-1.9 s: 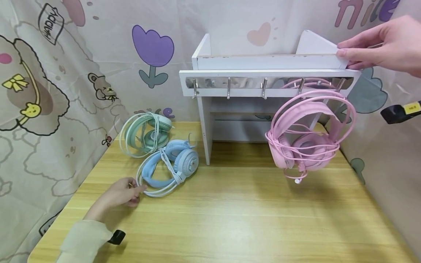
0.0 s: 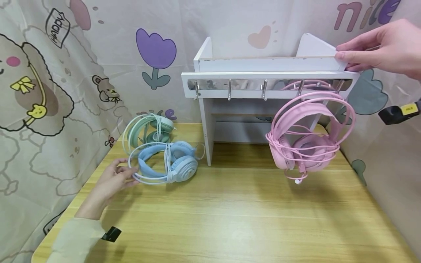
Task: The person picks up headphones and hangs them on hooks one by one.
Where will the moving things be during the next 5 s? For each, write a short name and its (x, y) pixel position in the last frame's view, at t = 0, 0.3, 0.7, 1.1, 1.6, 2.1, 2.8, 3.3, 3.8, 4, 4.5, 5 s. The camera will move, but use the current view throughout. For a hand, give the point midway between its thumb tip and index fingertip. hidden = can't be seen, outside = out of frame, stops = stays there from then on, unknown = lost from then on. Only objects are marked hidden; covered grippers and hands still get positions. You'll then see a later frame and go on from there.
light blue headphones: (164, 163) (163, 163) (163, 164) (164, 166) (165, 168) (165, 170) (167, 170) (168, 168) (168, 165) (169, 163) (169, 160) (173, 158)
left hand: (130, 165) (127, 163) (125, 157) (127, 158) (130, 155) (132, 153) (137, 149) (141, 146) (146, 142) (148, 140) (150, 136) (155, 133)

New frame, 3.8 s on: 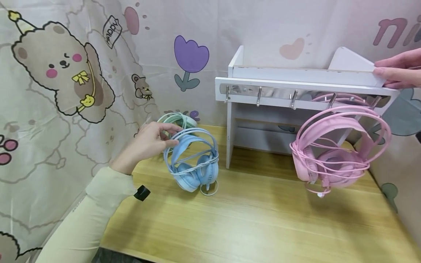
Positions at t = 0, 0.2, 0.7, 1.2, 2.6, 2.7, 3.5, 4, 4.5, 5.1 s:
light blue headphones: (192, 160) (193, 159) (194, 156) (198, 154) (234, 145) (237, 145) (255, 141) (262, 139) (265, 137) (269, 136)
left hand: (176, 136) (177, 135) (179, 132) (185, 130) (221, 115) (225, 114) (244, 108) (253, 105) (257, 102) (260, 101)

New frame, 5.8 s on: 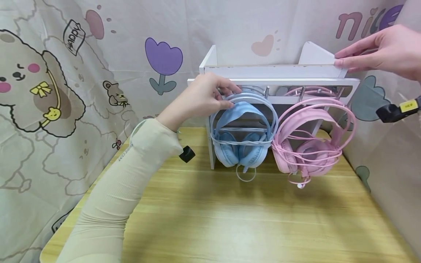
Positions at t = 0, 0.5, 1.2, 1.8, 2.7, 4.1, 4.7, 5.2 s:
left hand: (233, 98) (234, 102) (230, 103) (216, 103) (185, 97) (127, 121) (130, 139) (130, 148)

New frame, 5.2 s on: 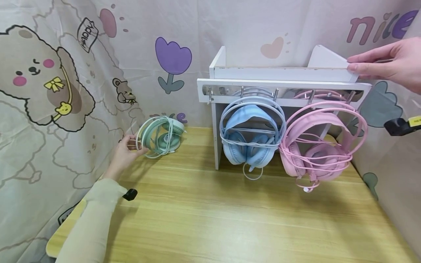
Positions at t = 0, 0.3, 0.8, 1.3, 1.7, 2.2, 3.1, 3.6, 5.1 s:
mint green headphones: (160, 136) (160, 136) (158, 136) (158, 136) (160, 135) (160, 136) (161, 137) (162, 137) (168, 142)
left hand: (137, 145) (137, 146) (134, 146) (134, 145) (133, 144) (133, 141) (134, 140) (134, 139) (139, 129)

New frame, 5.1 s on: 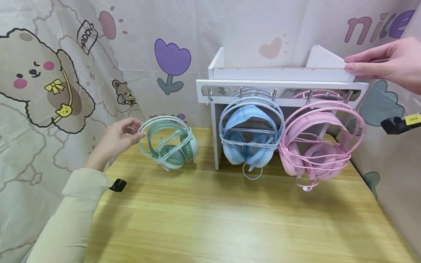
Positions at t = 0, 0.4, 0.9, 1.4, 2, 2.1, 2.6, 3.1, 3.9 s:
mint green headphones: (168, 142) (170, 141) (173, 144) (175, 146) (177, 145) (177, 145) (178, 142) (180, 139) (185, 134)
left hand: (139, 130) (142, 127) (148, 124) (151, 124) (153, 123) (153, 122) (155, 118) (156, 114) (160, 105)

